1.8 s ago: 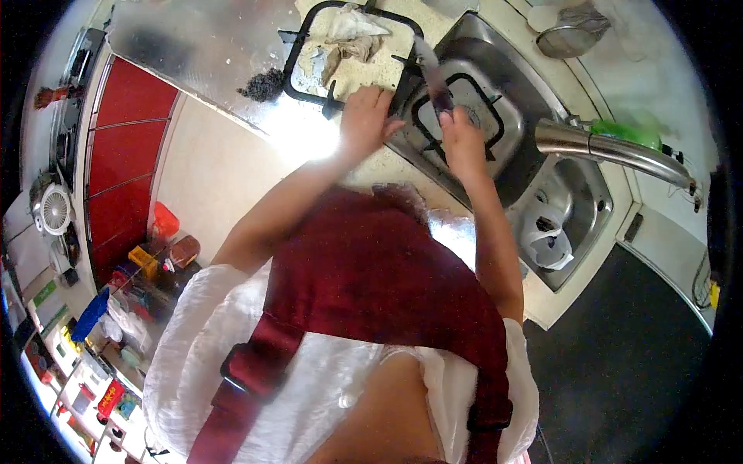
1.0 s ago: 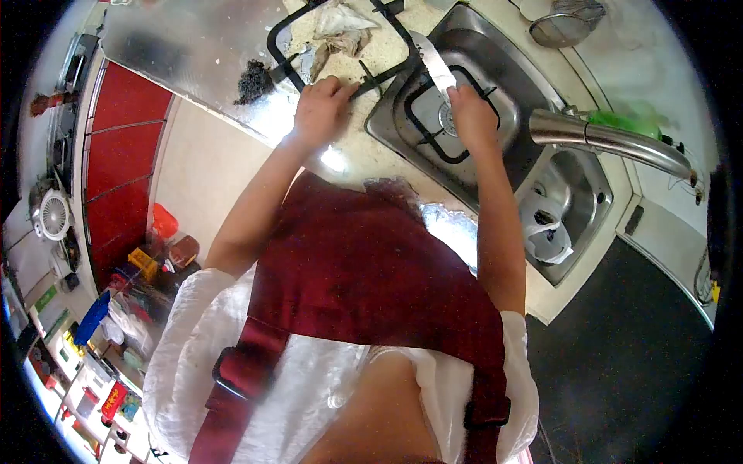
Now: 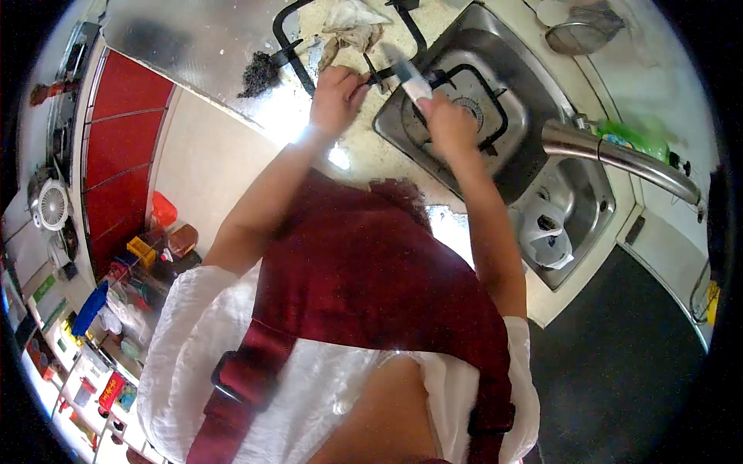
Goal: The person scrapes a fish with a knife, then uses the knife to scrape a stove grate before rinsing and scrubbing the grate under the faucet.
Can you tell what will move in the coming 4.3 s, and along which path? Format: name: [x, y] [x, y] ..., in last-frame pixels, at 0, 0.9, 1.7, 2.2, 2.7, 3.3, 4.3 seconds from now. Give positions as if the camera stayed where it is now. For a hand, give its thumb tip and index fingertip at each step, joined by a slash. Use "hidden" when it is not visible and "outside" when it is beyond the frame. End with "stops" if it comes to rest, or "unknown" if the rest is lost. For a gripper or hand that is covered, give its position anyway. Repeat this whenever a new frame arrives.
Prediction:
black square stove grate: [348, 37] [355, 36] [359, 38] [360, 35] [355, 41] [363, 48] [365, 50]
kitchen knife with black handle: [414, 85] [398, 96] [398, 94] [423, 85] [434, 106] [405, 119] [416, 83]
left hand: [367, 89]/[366, 79] [367, 89]/[364, 82] [370, 88]/[367, 81] [383, 95]/[368, 77] [356, 97]/[355, 85] [354, 95]/[350, 89] [351, 94]/[347, 89]
right hand: [421, 100]/[437, 103] [403, 118]/[421, 119] [404, 116]/[417, 111] [424, 108]/[431, 107] [439, 134]/[446, 111] [433, 149]/[436, 146] [453, 99]/[454, 95]

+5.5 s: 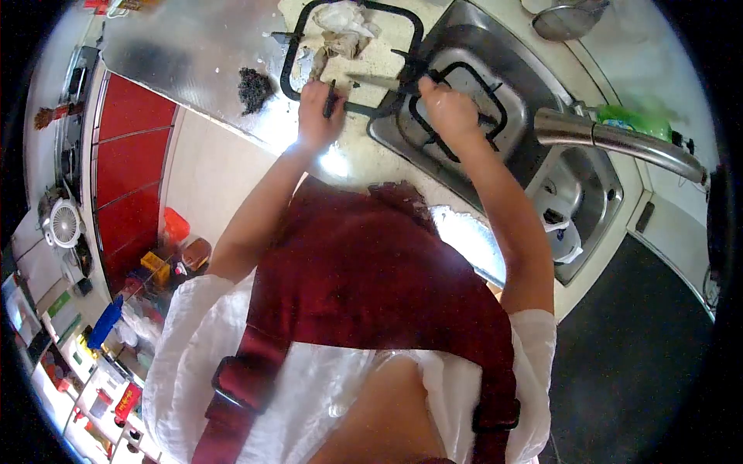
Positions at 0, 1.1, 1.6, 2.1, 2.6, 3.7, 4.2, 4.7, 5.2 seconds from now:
kitchen knife with black handle: [397, 85] [416, 67] [412, 66] [412, 69] [405, 85] [387, 102] [413, 90] [449, 73] [443, 69]
left hand: [340, 102]/[335, 98] [340, 101]/[337, 95] [340, 100]/[337, 94] [339, 101]/[335, 94] [340, 101]/[338, 95] [345, 98]/[336, 92] [333, 94]/[328, 89] [343, 96]/[334, 74] [381, 103]/[387, 85]
right hand: [432, 94]/[433, 91] [443, 87]/[445, 82] [439, 88]/[441, 83] [440, 89]/[440, 84] [434, 111]/[436, 108] [392, 130]/[402, 131] [419, 115]/[425, 120] [459, 97]/[464, 97] [458, 88]/[465, 90]

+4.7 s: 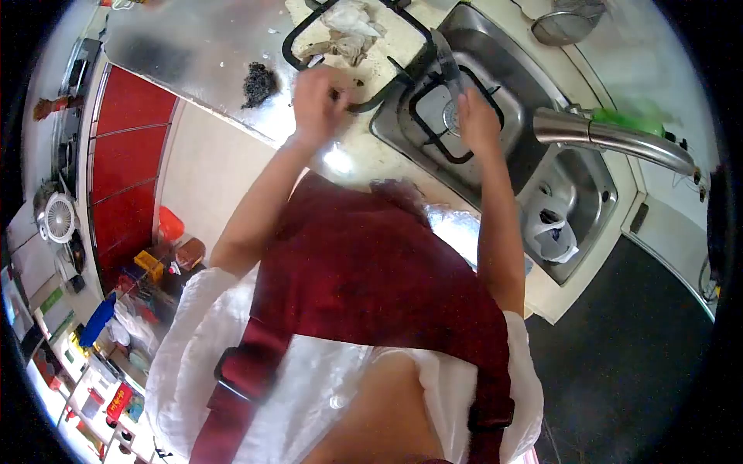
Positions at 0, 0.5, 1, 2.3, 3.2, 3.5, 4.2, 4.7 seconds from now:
kitchen knife with black handle: [450, 74] [445, 70] [434, 77] [415, 76] [394, 82] [405, 99] [379, 83] [392, 72]
left hand: [348, 92]/[342, 70] [385, 101]/[391, 83] [356, 100]/[354, 88] stops
right hand: [460, 97]/[465, 97] [459, 89]/[466, 91] [444, 96]/[453, 101] [421, 96]/[432, 99] [400, 97]/[410, 94] [414, 116]/[418, 117] [392, 103]/[403, 107] [392, 96]/[403, 98]

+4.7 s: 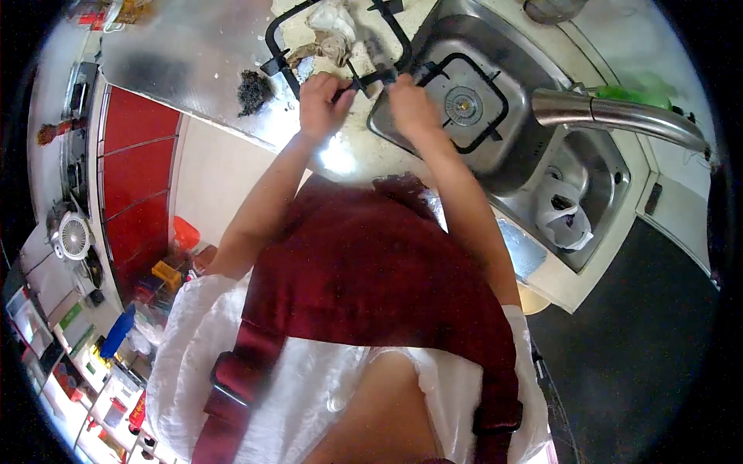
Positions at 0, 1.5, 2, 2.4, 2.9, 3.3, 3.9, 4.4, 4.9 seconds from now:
kitchen knife with black handle: [384, 66] [386, 80] [395, 76] [412, 74] [376, 95] [378, 82] [383, 76] [378, 83] [381, 64]
left hand: [351, 94]/[345, 88] [351, 98]/[345, 89] [370, 96]/[352, 79] [353, 99]/[345, 87] [337, 91]/[330, 87] [336, 91]/[330, 86] [336, 93]/[328, 89] [332, 98]/[326, 92] [331, 97]/[326, 92]
right hand: [386, 91]/[399, 92] [392, 98]/[400, 104] [404, 100]/[415, 100] [421, 99]/[429, 95] [408, 116]/[409, 111] [415, 90]/[414, 85] [415, 77]/[416, 76] [416, 83]/[415, 80] [415, 68]/[416, 65]

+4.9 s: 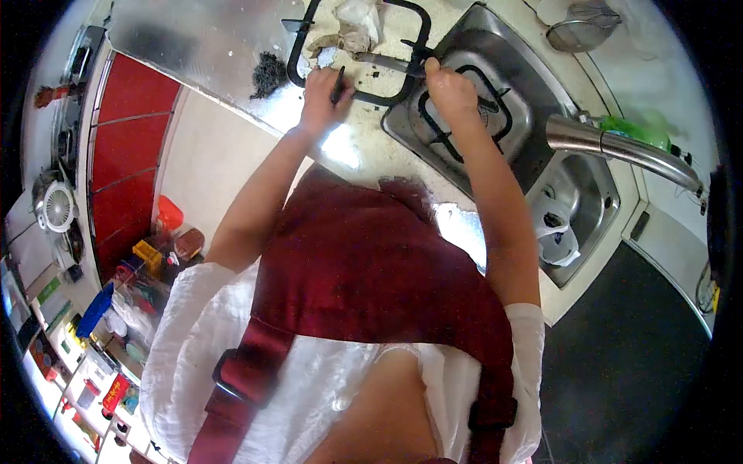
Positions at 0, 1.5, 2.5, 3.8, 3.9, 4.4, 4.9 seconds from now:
kitchen knife with black handle: [403, 66] [418, 59] [410, 61] [415, 62] [418, 69] [402, 91] [400, 96]
right hand: [436, 75]/[437, 73] [431, 75]/[446, 76] [421, 73]/[439, 75] [434, 76]/[443, 78] [429, 86]/[439, 86] [426, 105]/[427, 104] [414, 109]/[423, 109]

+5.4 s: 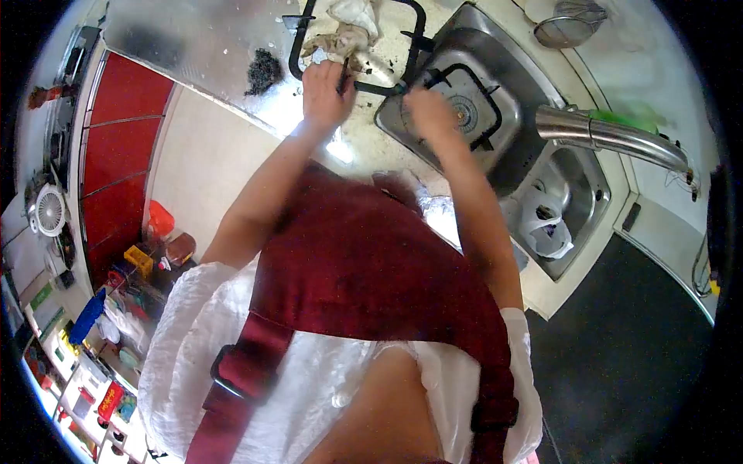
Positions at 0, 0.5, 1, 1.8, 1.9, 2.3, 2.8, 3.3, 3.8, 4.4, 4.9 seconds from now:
kitchen knife with black handle: [390, 79] [400, 80] [428, 70] [441, 74] [443, 74] [439, 65] [410, 68] [399, 77] [410, 66] [388, 81] [387, 84]
left hand: [350, 80]/[344, 71] [350, 80]/[344, 73] [326, 77]/[316, 61] [380, 101]/[388, 89] [373, 109]/[384, 98] [345, 104]/[350, 95] [373, 92]/[373, 82] [371, 92]/[369, 83] stops
right hand: [408, 99]/[412, 101] [399, 106]/[407, 118] [433, 97]/[434, 103] [443, 103]/[447, 101] [449, 101]/[453, 104] [451, 88]/[458, 95] [419, 90]/[432, 95] [407, 94]/[417, 98] [407, 90]/[420, 96] [393, 99]/[405, 102] [395, 106]/[408, 107]

